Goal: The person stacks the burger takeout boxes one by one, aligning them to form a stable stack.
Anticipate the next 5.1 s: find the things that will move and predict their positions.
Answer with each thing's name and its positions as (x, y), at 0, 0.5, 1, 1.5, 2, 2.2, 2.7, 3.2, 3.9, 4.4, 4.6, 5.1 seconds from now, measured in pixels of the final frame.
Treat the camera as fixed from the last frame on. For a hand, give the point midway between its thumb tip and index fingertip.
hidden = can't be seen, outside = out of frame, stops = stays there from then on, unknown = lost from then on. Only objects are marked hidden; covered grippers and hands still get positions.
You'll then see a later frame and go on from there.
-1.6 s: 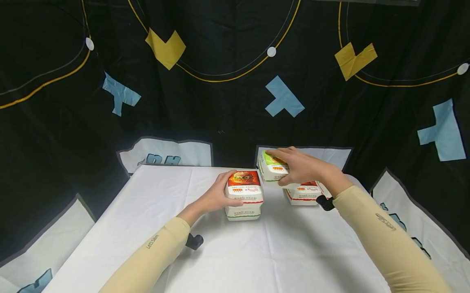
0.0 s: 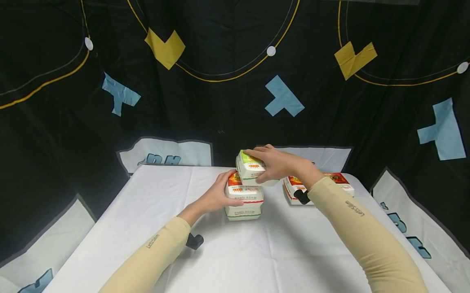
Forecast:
green-topped burger box: (254, 168) (249, 168) (247, 170) stops
left hand: (235, 184) (235, 183) (234, 182) (234, 182) (235, 181) (234, 182) (233, 182) (233, 181) (227, 173) (229, 166) stops
right hand: (244, 166) (239, 167) (237, 169) (234, 169) stops

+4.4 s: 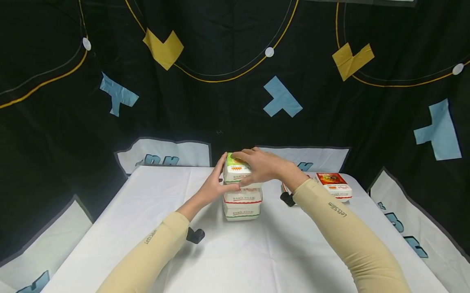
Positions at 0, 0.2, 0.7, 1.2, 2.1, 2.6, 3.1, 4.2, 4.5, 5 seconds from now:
red-topped burger box: (284, 189) (284, 189) (284, 189) (284, 189) (284, 189) (284, 189) (284, 189) (303, 190) stops
right hand: (230, 170) (230, 171) (230, 170) (235, 165) (269, 150) (278, 159) (280, 169) (285, 186) stops

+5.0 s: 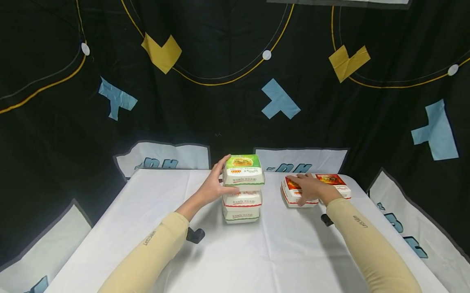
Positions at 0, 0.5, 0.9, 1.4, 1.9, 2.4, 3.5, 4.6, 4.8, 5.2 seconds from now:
red-topped burger box: (300, 192) (300, 192) (300, 192) (300, 192) (299, 189) (299, 182) (290, 165) (284, 153) (283, 152) (280, 150)
right hand: (284, 190) (284, 189) (284, 190) (284, 190) (284, 186) (284, 180) (277, 164) (272, 151) (271, 149) (269, 147)

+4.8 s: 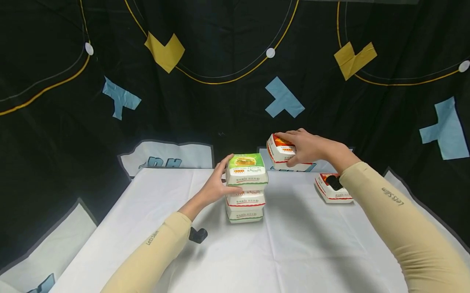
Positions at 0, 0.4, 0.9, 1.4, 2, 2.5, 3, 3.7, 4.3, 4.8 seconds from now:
red-topped burger box: (288, 152) (285, 150) (279, 148) (269, 147) (256, 149) (251, 150) (249, 152) stops
right hand: (275, 148) (272, 147) (265, 144) (255, 144) (243, 146) (237, 147) (234, 149) (233, 152) stops

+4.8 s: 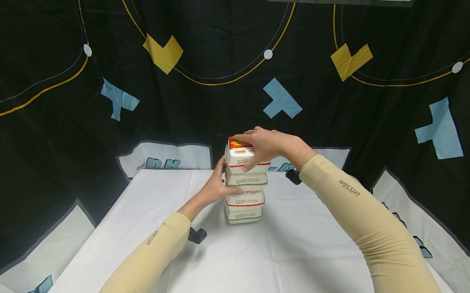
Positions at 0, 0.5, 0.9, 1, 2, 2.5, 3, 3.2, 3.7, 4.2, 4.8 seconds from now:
left hand: (229, 169) (225, 155) (228, 152) stops
right hand: (232, 154) (232, 154) (231, 154) (232, 154) (263, 140) (288, 144) (303, 157) (306, 163) (314, 175) (317, 182) (320, 189)

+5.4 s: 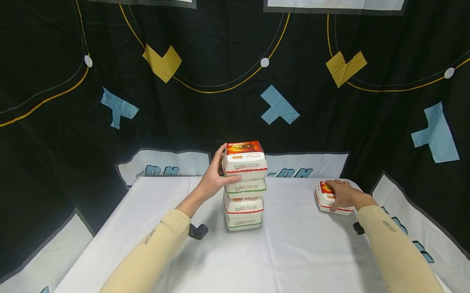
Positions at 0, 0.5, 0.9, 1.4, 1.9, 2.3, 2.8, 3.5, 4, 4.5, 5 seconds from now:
red-topped burger box: (334, 198) (335, 199) (335, 199) (336, 200) (336, 198) (337, 196) (336, 193) (330, 184) (323, 175) (319, 169) (316, 163)

